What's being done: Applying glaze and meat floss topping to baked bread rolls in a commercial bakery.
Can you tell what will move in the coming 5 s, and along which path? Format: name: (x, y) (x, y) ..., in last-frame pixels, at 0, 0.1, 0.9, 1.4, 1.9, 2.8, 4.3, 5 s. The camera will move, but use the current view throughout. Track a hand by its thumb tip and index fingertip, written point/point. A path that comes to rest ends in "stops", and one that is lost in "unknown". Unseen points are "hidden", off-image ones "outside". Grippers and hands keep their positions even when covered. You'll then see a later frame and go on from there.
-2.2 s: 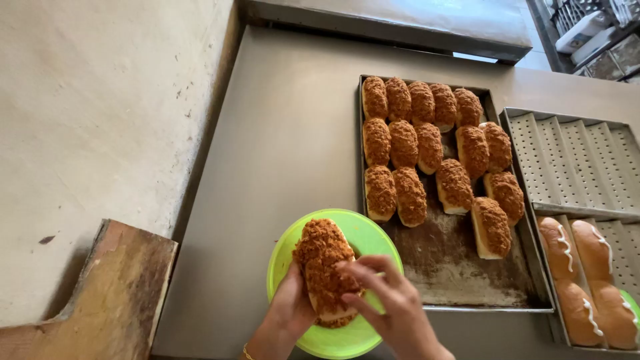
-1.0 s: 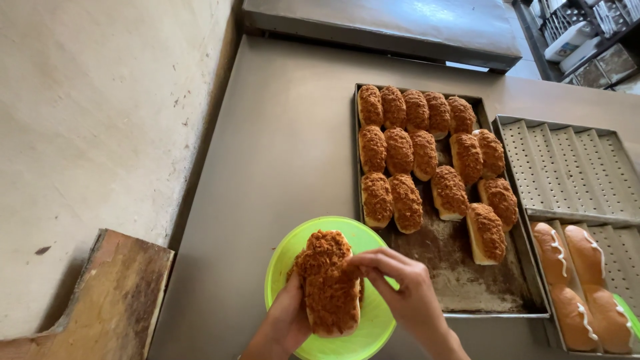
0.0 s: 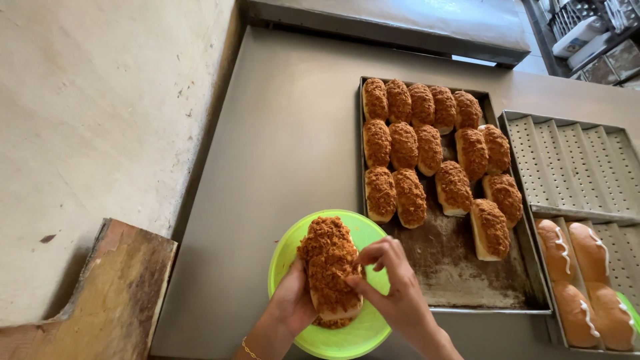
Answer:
meat floss topped bread roll: (334, 277) (336, 276) (337, 274) (338, 271) (339, 253) (352, 249) (333, 275) (340, 280)
left hand: (303, 247)/(331, 243) (302, 247)/(328, 240) (309, 248)/(335, 244) (304, 250)/(330, 244) (308, 256)/(336, 240) (311, 245)/(330, 221) (284, 243)/(329, 227) (293, 245)/(337, 234)
right hand: (350, 280)/(358, 263) (343, 279)/(359, 250) (336, 280)/(360, 227) (344, 287)/(377, 241) (347, 308)/(390, 268) (360, 297)/(406, 262) (352, 295)/(346, 240) (367, 241)/(364, 232)

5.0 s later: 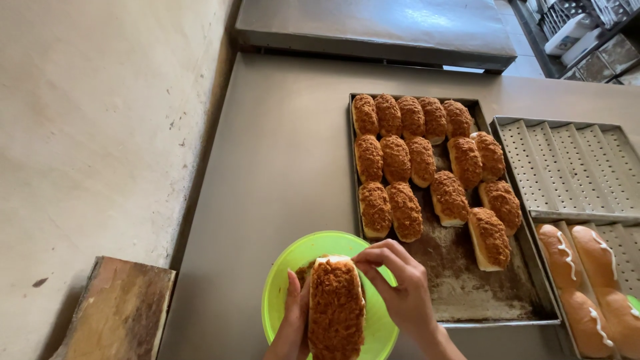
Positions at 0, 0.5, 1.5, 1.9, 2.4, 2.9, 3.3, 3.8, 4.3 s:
left hand: (287, 277)/(332, 260) (289, 275)/(338, 263) (290, 273)/(338, 262) (290, 273)/(337, 263) (291, 271)/(339, 265) (294, 267)/(347, 270) (298, 270)/(345, 260) (297, 274)/(346, 262) (304, 277)/(352, 267)
right hand: (359, 269)/(355, 260) (352, 272)/(351, 263) (358, 281)/(355, 272) (358, 281)/(352, 272) (370, 265)/(373, 252) (354, 273)/(364, 240) (360, 274)/(374, 231) (332, 277)/(341, 225) (330, 263)/(327, 216)

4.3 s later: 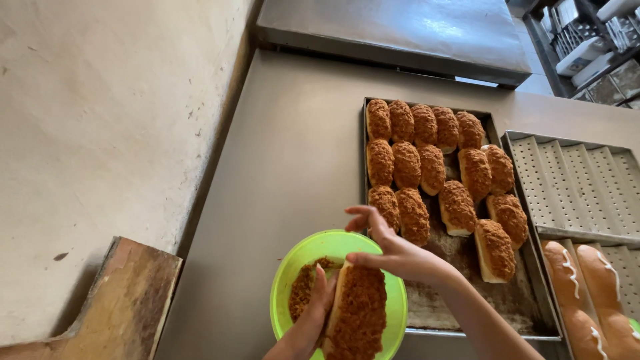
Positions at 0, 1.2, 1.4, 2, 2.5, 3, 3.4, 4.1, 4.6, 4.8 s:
meat floss topped bread roll: (356, 314) (355, 315) (351, 313) (352, 314) (355, 314) (348, 303) (350, 297) (342, 287) (374, 288) (378, 290)
left hand: (320, 270)/(364, 265) (315, 268)/(361, 265) (308, 268)/(357, 264) (314, 269)/(363, 265) (315, 267)/(368, 267) (302, 252)/(358, 260) (298, 253)/(351, 258) (283, 281)/(321, 264) (321, 282)/(344, 266) (325, 284)/(348, 266)
right hand: (347, 258)/(345, 212) (358, 271)/(361, 267) (369, 256)/(372, 255) (347, 267)/(335, 235) (342, 271)/(329, 240) (340, 301)/(344, 245) (348, 322)/(371, 260) (353, 343)/(409, 299) (387, 342)/(450, 298) (390, 342)/(450, 297)

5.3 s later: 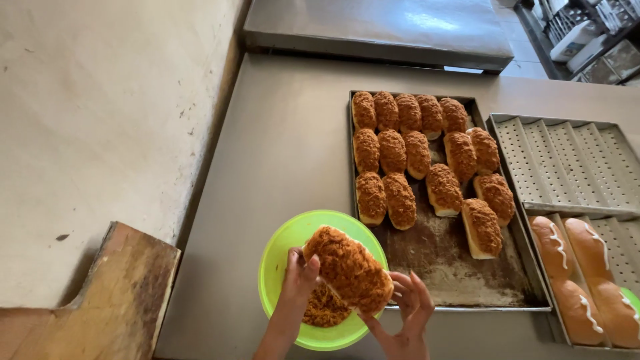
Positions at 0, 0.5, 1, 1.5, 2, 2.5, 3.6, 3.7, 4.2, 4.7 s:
meat floss topped bread roll: (348, 270) (345, 268) (446, 279) (563, 295) (544, 268) (533, 251) (536, 242) stops
left hand: (315, 261)/(317, 252) (273, 268)/(305, 252) (360, 267)/(394, 263) (526, 278)/(535, 272) (516, 275)/(516, 256) (508, 280)/(503, 262) (529, 270)/(529, 256) (583, 277)/(588, 263) outside outside
right hand: (362, 318)/(412, 276) (360, 317)/(413, 275) (464, 333)/(542, 310) (547, 337)/(624, 341) (533, 301)/(596, 298) (519, 278)/(583, 275) (563, 288)/(607, 279) (614, 296)/outside (628, 326)/outside (608, 324)/outside

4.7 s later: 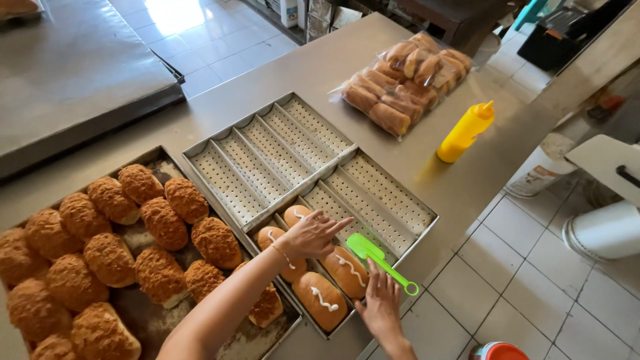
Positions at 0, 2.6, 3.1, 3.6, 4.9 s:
bread roll with white glaze: (304, 224) (221, 284) (218, 334) outside outside
bread roll with white glaze: (346, 271) (359, 259) (336, 288) stops
green plastic spatula: (380, 262) (380, 262) (378, 256) (277, 337) outside
left hand: (334, 240)/(352, 215) (189, 298)/(218, 270) unknown
right hand: (357, 302)/(371, 258) (369, 286)/(382, 256) (374, 264)/(387, 257) (289, 356)/(271, 343) outside

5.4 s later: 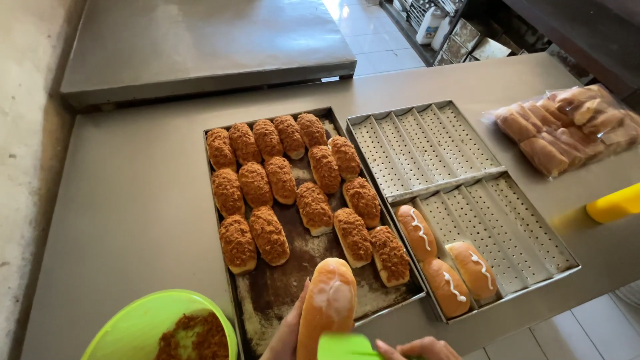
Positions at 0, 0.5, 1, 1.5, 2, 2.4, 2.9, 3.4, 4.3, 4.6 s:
bread roll with white glaze: (327, 312) (337, 313) (339, 310) (334, 306) (345, 306) (345, 311) (353, 317) (350, 320) (344, 333) (349, 340)
green plastic spatula: (374, 353) (404, 323) (386, 344) (376, 355) (376, 351) (403, 328) (387, 347) (409, 321) (434, 323) (406, 351)
left hand: (309, 285)/(337, 291) (323, 286)/(353, 290) (324, 281)/(353, 289) (318, 277)/(342, 284) (327, 275)/(357, 289) (330, 280)/(356, 293) (338, 286)/(367, 307) (342, 286)/(368, 295) (347, 351)/(364, 311) (343, 311)/(369, 325)
right hand: (383, 343)/(400, 352) (400, 334)/(399, 331) (386, 334)/(396, 331) (386, 338)/(401, 347) (379, 336)/(394, 345) (419, 313)/(400, 310) (407, 335)/(384, 324) (423, 315)/(407, 306) (445, 321)/(432, 309) (417, 336)/(409, 328)

